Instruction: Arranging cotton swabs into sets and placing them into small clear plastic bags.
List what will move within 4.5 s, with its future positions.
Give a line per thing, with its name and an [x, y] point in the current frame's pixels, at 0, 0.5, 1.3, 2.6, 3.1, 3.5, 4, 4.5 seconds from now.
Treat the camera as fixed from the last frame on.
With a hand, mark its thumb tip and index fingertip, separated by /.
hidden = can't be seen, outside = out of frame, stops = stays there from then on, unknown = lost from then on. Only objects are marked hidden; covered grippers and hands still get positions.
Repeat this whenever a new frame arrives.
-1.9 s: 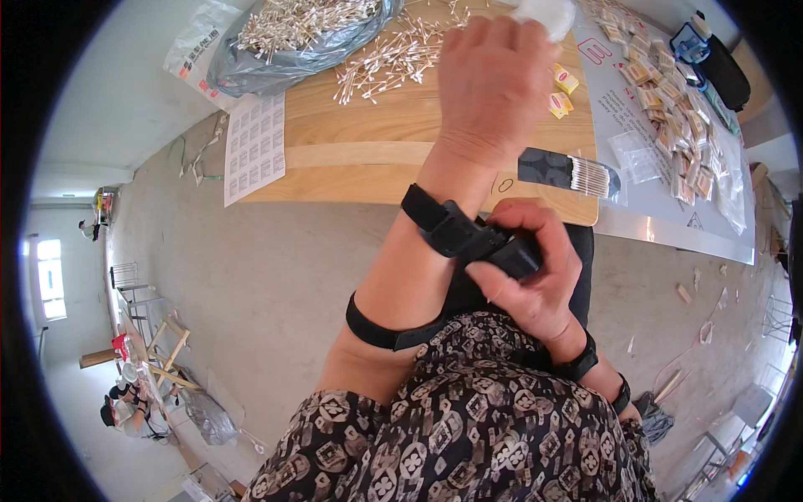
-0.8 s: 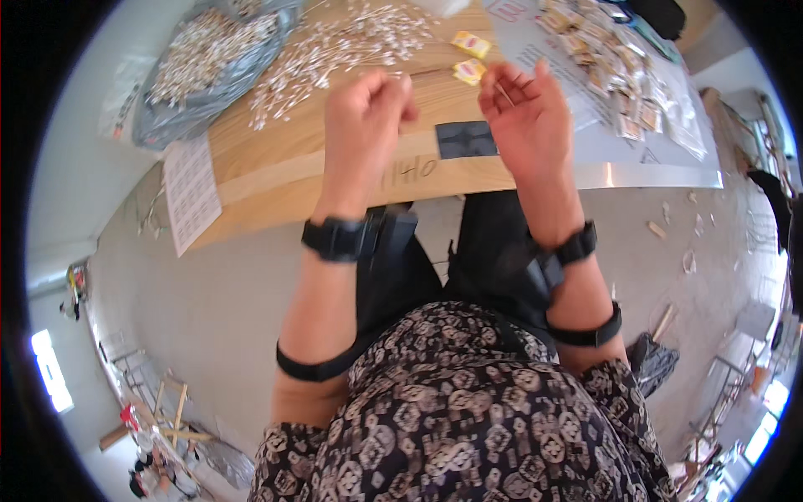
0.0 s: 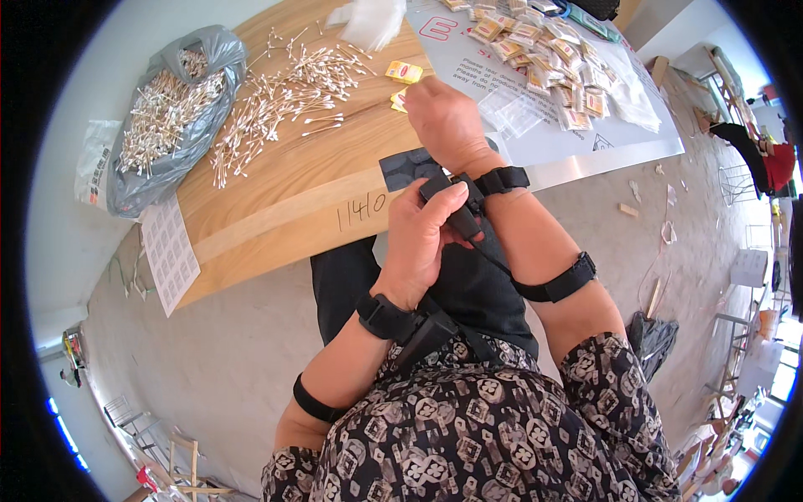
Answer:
small yellow label card: [399, 102] [399, 102] [399, 102] [399, 102] [409, 97] [402, 100] [407, 119] [404, 123]
left hand: [459, 190]/[463, 190] [483, 171]/[474, 175] [562, 275]/[544, 261] [378, 123]/[373, 119] [387, 112]/[382, 109] [399, 107]/[399, 115] [402, 122]/[401, 128] [403, 131]/[397, 138]
right hand: [415, 99]/[417, 100] [428, 84]/[431, 76] [468, 77]/[466, 78] [418, 99]/[427, 99] [424, 95]/[432, 98] [412, 101]/[418, 108] [421, 115]/[425, 119] [418, 127]/[421, 131]

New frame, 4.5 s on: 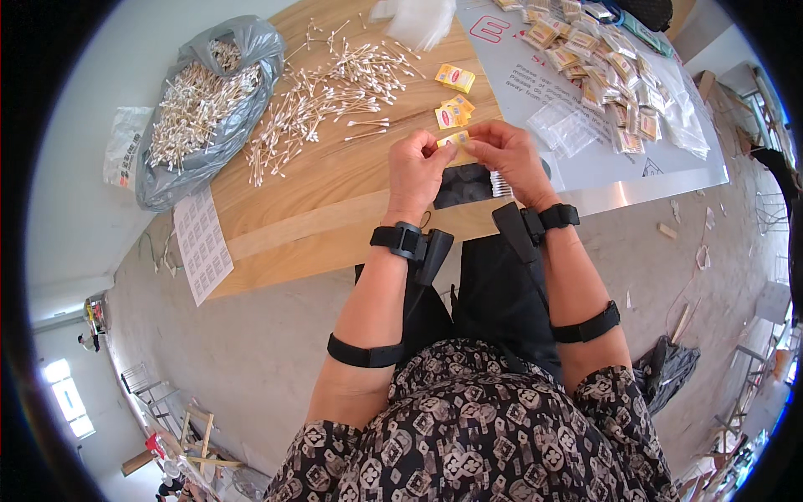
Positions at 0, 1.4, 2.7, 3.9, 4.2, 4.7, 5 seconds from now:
small yellow label card: [454, 142] [496, 178] [516, 172] stops
set of wooden cotton swabs: hidden hidden hidden [368, 127] [374, 128] [368, 159] [368, 159]
left hand: [452, 145]/[445, 152] [481, 176]/[476, 187] [495, 173]/[494, 162] [373, 183]/[366, 166] [349, 192]/[337, 178] [337, 170]/[335, 166] [314, 163]/[318, 162]
right hand: [468, 143]/[470, 147] [523, 166]/[530, 171] [525, 164]/[526, 169] [430, 167]/[433, 161] [401, 136]/[398, 120] [386, 165]/[393, 142] [343, 240]/[346, 245]

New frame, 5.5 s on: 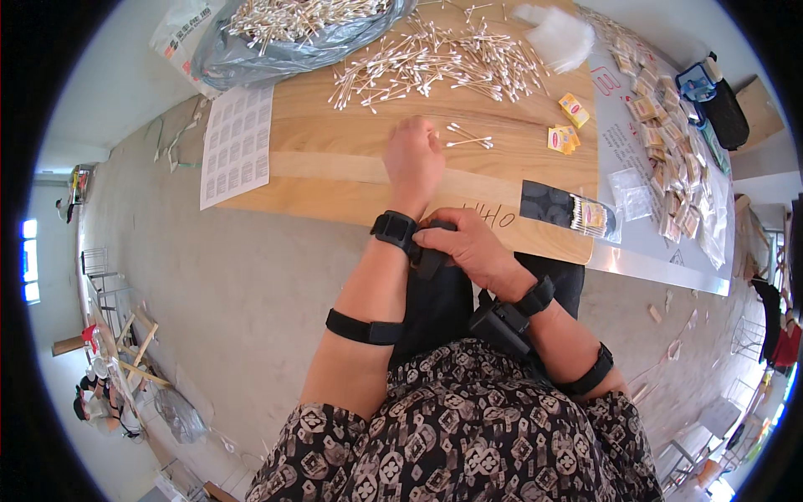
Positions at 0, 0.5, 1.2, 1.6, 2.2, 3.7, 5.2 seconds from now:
set of wooden cotton swabs: [469, 137] [470, 137] [468, 171] [469, 170] [472, 168] [467, 165] [465, 168]
left hand: [428, 128]/[427, 127] [447, 142]/[449, 125] [453, 167]/[449, 157] [456, 168]/[449, 155] [443, 160]/[450, 135] [439, 157]/[448, 142] [444, 166]/[449, 155]
right hand: [416, 234]/[413, 235] [485, 144]/[487, 136] [486, 175]/[490, 169] [492, 99]/[493, 95] [493, 133]/[494, 123] [483, 156]/[486, 153] [487, 176]/[492, 167]

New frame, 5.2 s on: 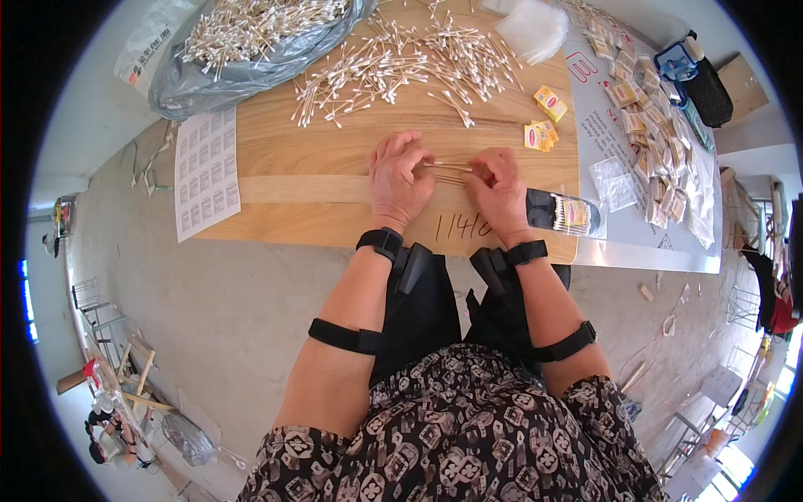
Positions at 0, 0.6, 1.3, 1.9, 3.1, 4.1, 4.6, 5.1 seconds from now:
left hand: [426, 172]/[430, 161] [426, 173]/[423, 164] [426, 172]/[422, 162] [424, 173]/[421, 161] [440, 174]/[432, 141] unknown
right hand: [470, 178]/[474, 169] [471, 137]/[475, 135] [466, 139]/[469, 135] [459, 123]/[462, 121] [467, 114]/[470, 114] [476, 130]/[481, 133] [462, 104]/[473, 104] [464, 99]/[467, 102]

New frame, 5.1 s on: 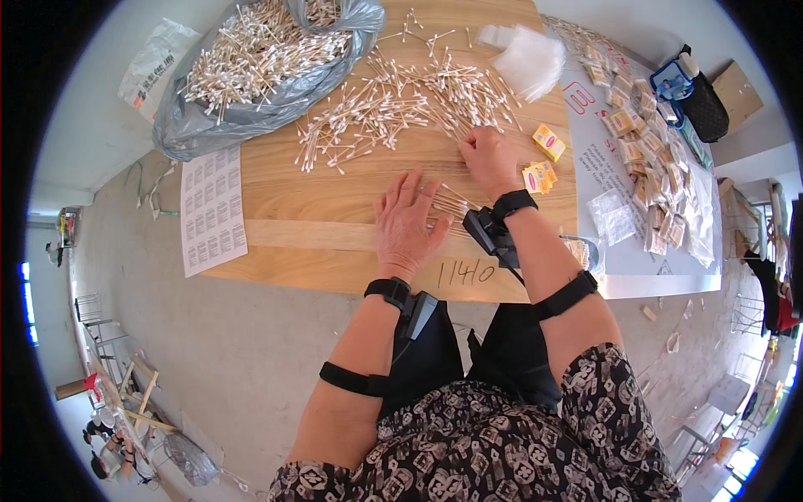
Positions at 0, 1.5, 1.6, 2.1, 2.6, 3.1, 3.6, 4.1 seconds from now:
set of wooden cotton swabs: [450, 207] [465, 233] [465, 238] [468, 241] [479, 242] stops
left hand: [443, 218]/[437, 183] [474, 237]/[451, 190] [467, 234]/[441, 191] [437, 209]/[433, 186] [468, 249]/[467, 202] [483, 244]/[475, 200] [545, 298]/[542, 281] [569, 317]/[565, 302]
right hand: [464, 142]/[468, 145] [518, 215]/[505, 199] [514, 210]/[502, 193] [507, 209]/[493, 192] [521, 204]/[501, 190] [526, 203]/[504, 191] [555, 178]/[546, 170] [557, 186]/[557, 180]

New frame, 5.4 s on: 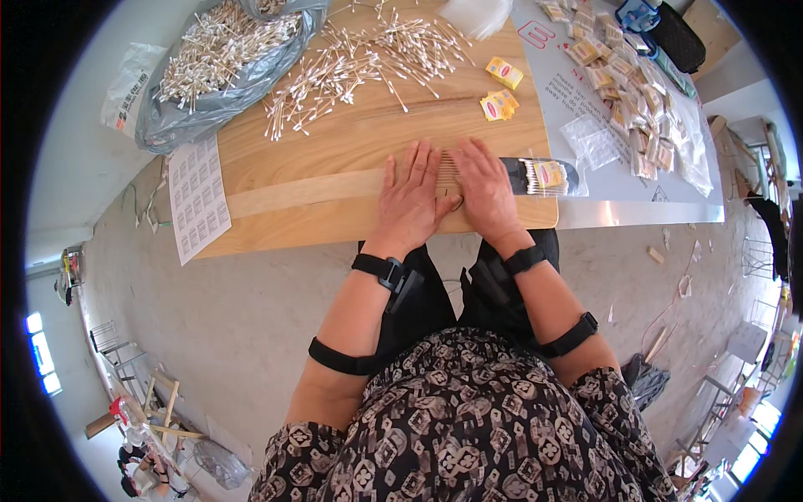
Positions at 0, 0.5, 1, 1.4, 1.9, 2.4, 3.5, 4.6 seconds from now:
set of wooden cotton swabs: [445, 174] [441, 176] [444, 179] [472, 173] [496, 174] [520, 176] [533, 173] [544, 177]
right hand: [461, 182]/[456, 151] [452, 193]/[449, 155] [445, 200]/[449, 152] [532, 188]/[554, 149] unknown

